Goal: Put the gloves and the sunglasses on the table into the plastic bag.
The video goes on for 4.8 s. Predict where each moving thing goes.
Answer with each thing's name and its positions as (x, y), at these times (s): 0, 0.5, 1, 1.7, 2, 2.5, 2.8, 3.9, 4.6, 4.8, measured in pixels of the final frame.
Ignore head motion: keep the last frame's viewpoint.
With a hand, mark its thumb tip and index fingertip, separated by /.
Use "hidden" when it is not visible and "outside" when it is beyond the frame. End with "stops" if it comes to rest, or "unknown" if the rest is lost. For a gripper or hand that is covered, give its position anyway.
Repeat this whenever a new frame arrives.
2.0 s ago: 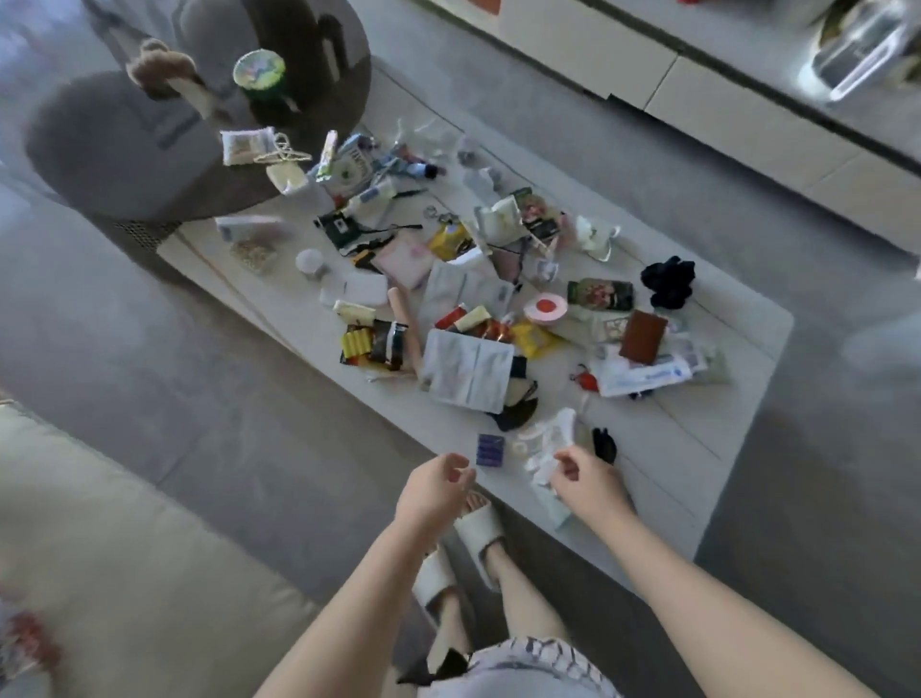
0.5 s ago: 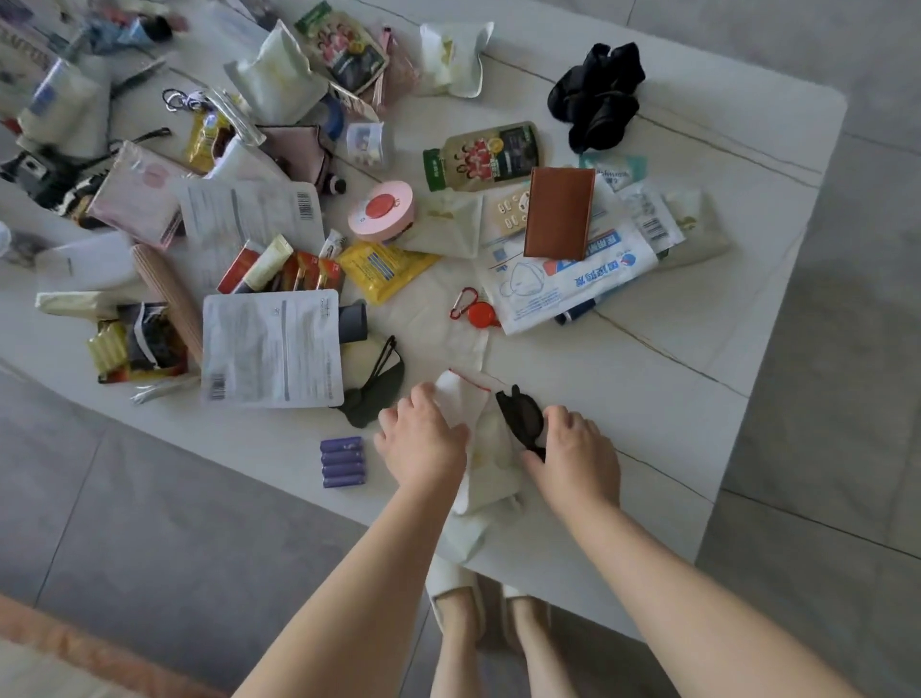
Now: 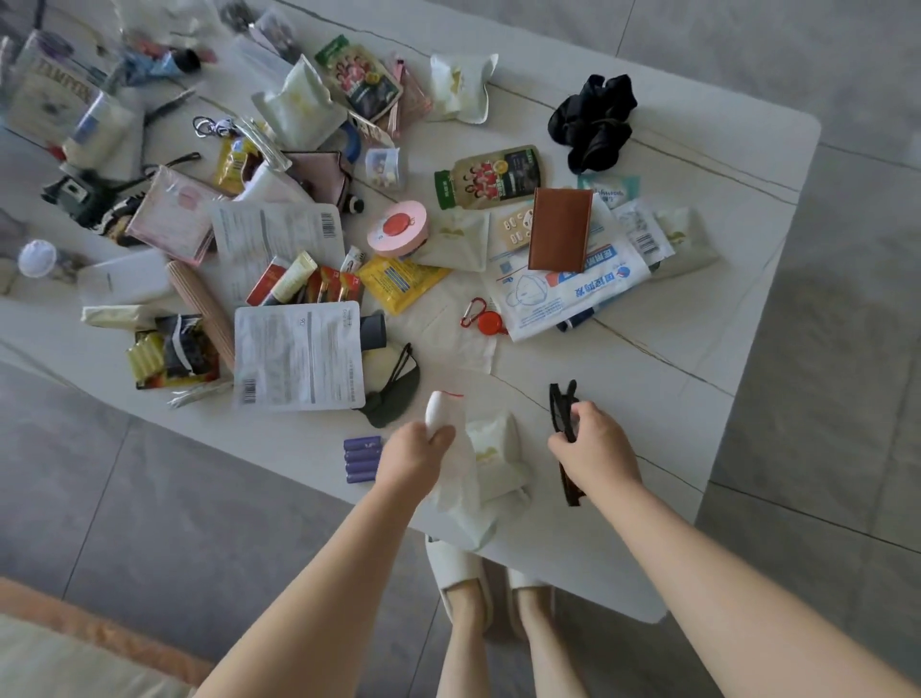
white gloves: (453, 468) (483, 475) (470, 508) (456, 549) (323, 633) outside outside outside outside outside
black sunglasses: (566, 436) (562, 437) (555, 469) (531, 486) (447, 519) outside hidden outside outside outside
left hand: (448, 423)/(436, 443) (487, 457)/(451, 440) (475, 508)/(465, 508) (452, 546)/(454, 545) (301, 656)/(311, 643) unknown
right hand: (560, 431)/(569, 413) (556, 451)/(559, 416) (546, 485)/(561, 454) (510, 507)/(527, 453) (436, 552)/(426, 481) outside unknown

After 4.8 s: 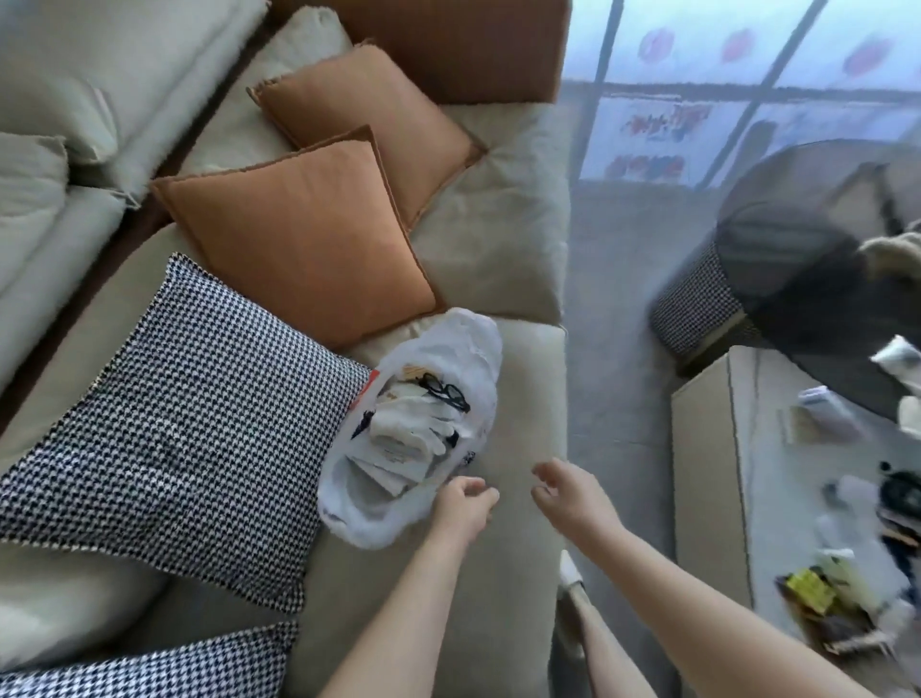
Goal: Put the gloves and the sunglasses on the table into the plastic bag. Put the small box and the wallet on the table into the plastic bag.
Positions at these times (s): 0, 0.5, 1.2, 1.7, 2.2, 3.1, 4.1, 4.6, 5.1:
left hand: (494, 491)/(486, 485) (728, 666)/(708, 647) outside outside outside outside outside outside outside
right hand: (538, 485)/(532, 468) (790, 669)/(785, 654) outside outside outside outside outside outside outside

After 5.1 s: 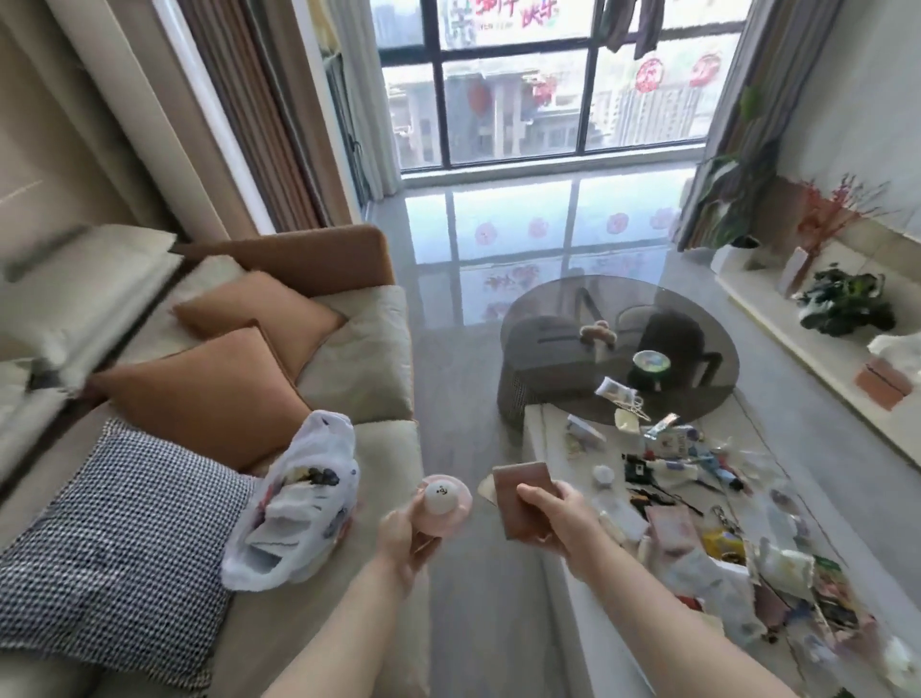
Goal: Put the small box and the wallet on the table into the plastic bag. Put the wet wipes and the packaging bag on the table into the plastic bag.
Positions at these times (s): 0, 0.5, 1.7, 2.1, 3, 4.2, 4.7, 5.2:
small round pink box: (442, 504) (300, 493) (281, 513) (280, 522) (280, 522) hidden hidden hidden
brown leather wallet: (524, 499) (385, 453) (314, 482) (311, 483) (311, 483) (311, 483) (311, 483) hidden
white plastic bag: (292, 504) (292, 504) (292, 504) (292, 504) (310, 486) (291, 502) (304, 485) (304, 485)
left hand: (428, 494)/(436, 498) (281, 480)/(293, 486) (273, 515)/(267, 517) (252, 532)/(242, 541) (215, 498)/(207, 504) (327, 415)/(324, 411) (461, 473)/(461, 474) (667, 652)/(658, 645)
right hand: (516, 493)/(523, 489) (369, 441)/(378, 444) (308, 459)/(308, 465) (296, 454)/(293, 452) (289, 379)/(289, 384) (379, 405)/(382, 399) (507, 492)/(509, 493) outside

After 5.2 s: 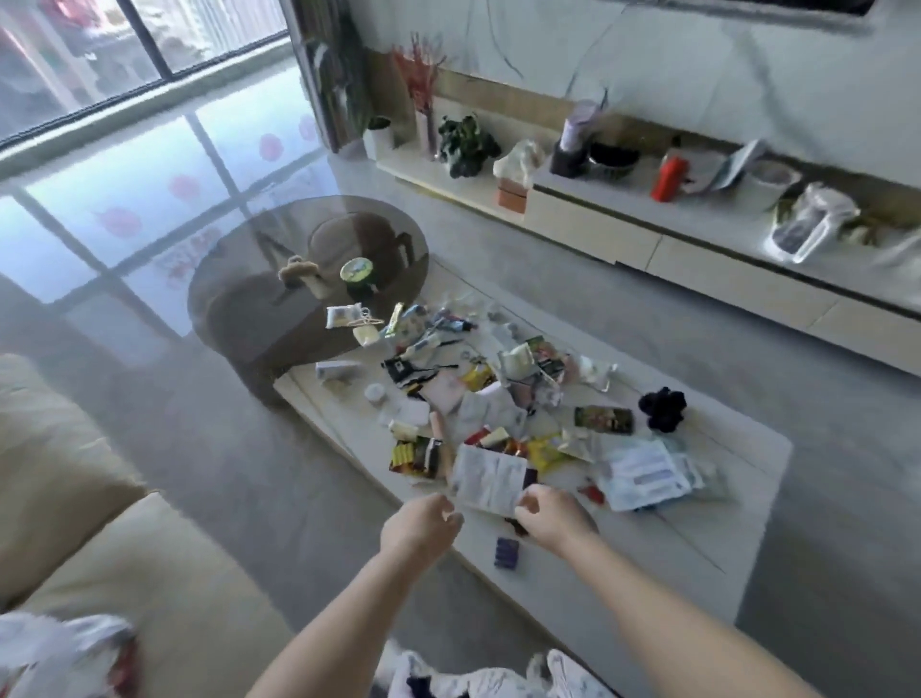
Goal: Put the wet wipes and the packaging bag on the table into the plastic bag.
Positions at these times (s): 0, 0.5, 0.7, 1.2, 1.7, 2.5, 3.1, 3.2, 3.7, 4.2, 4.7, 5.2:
small pale green packet: (577, 445) (577, 445) (577, 445) (577, 445) (583, 442) (584, 447) (579, 444) (577, 442) (521, 468) (277, 554) outside outside
white and blue wet wipes pack: (642, 475) (642, 475) (642, 475) (642, 475) (634, 482) (635, 484) (657, 474) (658, 472) (593, 466) (407, 465) (132, 568) (29, 668)
left hand: (461, 505)/(457, 503) (594, 518)/(592, 530) (604, 481)/(604, 495) (585, 439)/(574, 433) (583, 447)/(562, 425) (587, 448)/(566, 440) (582, 446)/(567, 438) (582, 444)/(567, 438) (524, 461)/(509, 458) (267, 566)/(265, 550) outside outside
right hand: (519, 505)/(523, 511) (685, 505)/(680, 506) (693, 486)/(692, 492) (660, 481)/(668, 480) (647, 476)/(679, 466) (663, 475)/(676, 475) (673, 460)/(688, 466) (677, 456)/(685, 465) (621, 450)/(626, 453) (408, 472)/(408, 459) (60, 589)/(53, 579) outside

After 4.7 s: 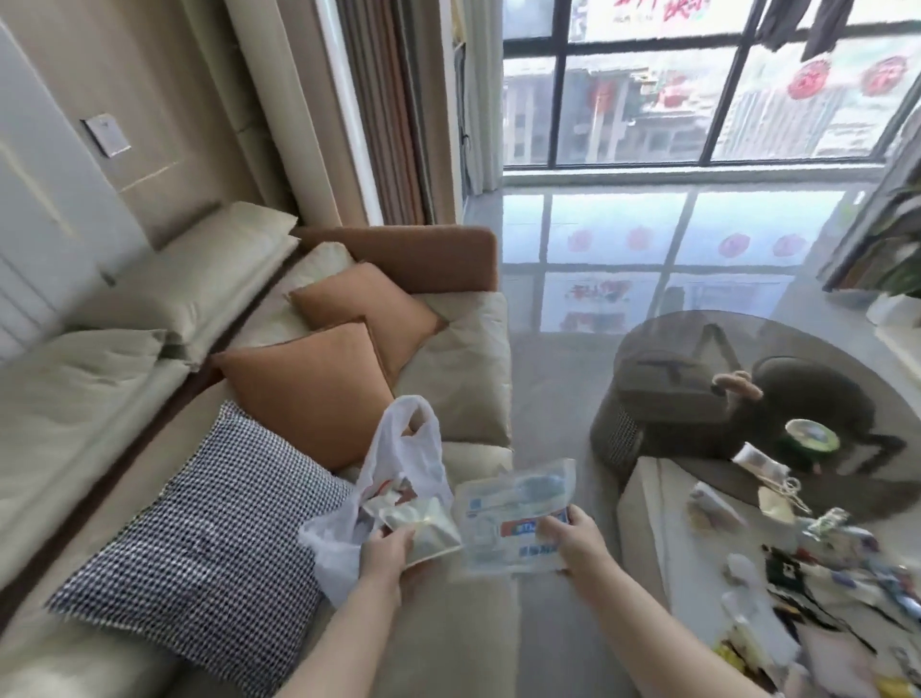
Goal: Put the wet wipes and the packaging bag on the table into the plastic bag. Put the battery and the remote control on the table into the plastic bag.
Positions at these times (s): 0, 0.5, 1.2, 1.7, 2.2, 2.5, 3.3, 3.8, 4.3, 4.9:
small pale green packet: (422, 530) (341, 509) (343, 507) hidden hidden hidden hidden hidden hidden hidden
white and blue wet wipes pack: (514, 521) (414, 500) (396, 525) (377, 559) (377, 559) (377, 559) hidden hidden hidden hidden
white plastic bag: (377, 504) (377, 504) (384, 547) (380, 532) stops
left hand: (419, 528)/(416, 523) (350, 517)/(347, 508) (334, 515)/(308, 528) (334, 520)/(298, 517) (401, 519)/(393, 507) (485, 560)/(478, 552) outside outside outside outside
right hand: (535, 530)/(534, 517) (423, 466)/(416, 461) (400, 467)/(392, 465) (401, 476)/(395, 465) (446, 507)/(453, 488) (533, 564)/(539, 550) outside outside outside outside

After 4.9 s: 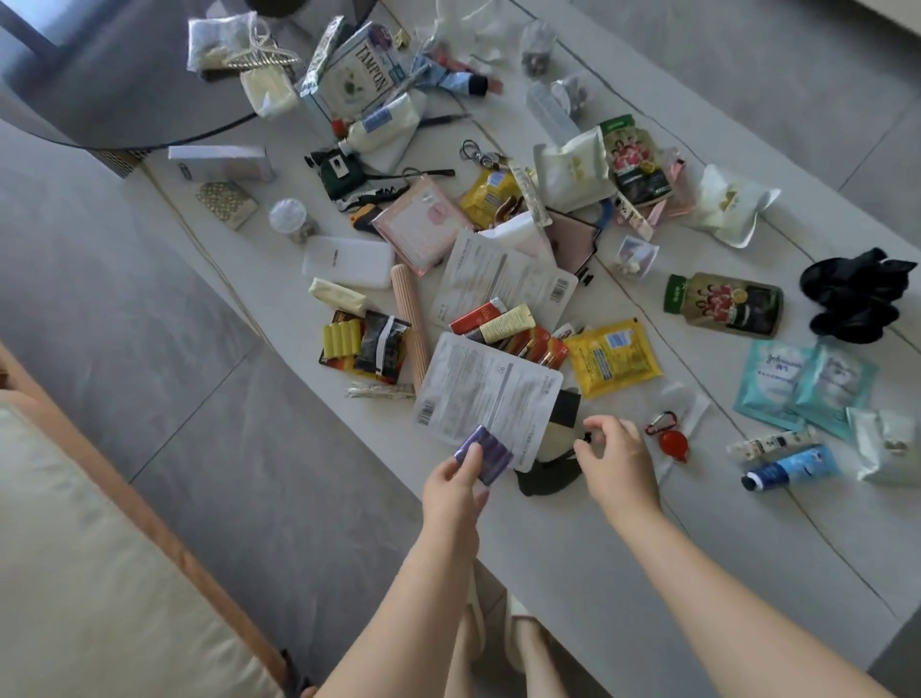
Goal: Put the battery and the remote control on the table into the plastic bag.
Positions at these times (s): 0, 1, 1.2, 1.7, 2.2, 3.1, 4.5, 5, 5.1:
purple battery pack: (484, 455) (397, 445) (395, 458) (270, 535) outside outside outside hidden hidden
flat white printed pouch: (486, 399) (418, 441) (418, 454) (320, 539) outside outside hidden outside outside
black remote control: (566, 409) (498, 390) (497, 394) (454, 497) outside outside outside outside outside
left hand: (481, 447)/(479, 450) (394, 437)/(398, 440) (392, 452)/(394, 451) (256, 536)/(263, 532) unknown
right hand: (581, 436)/(586, 418) (529, 413)/(528, 366) (521, 419)/(523, 373) (451, 507)/(455, 519) outside outside outside outside outside

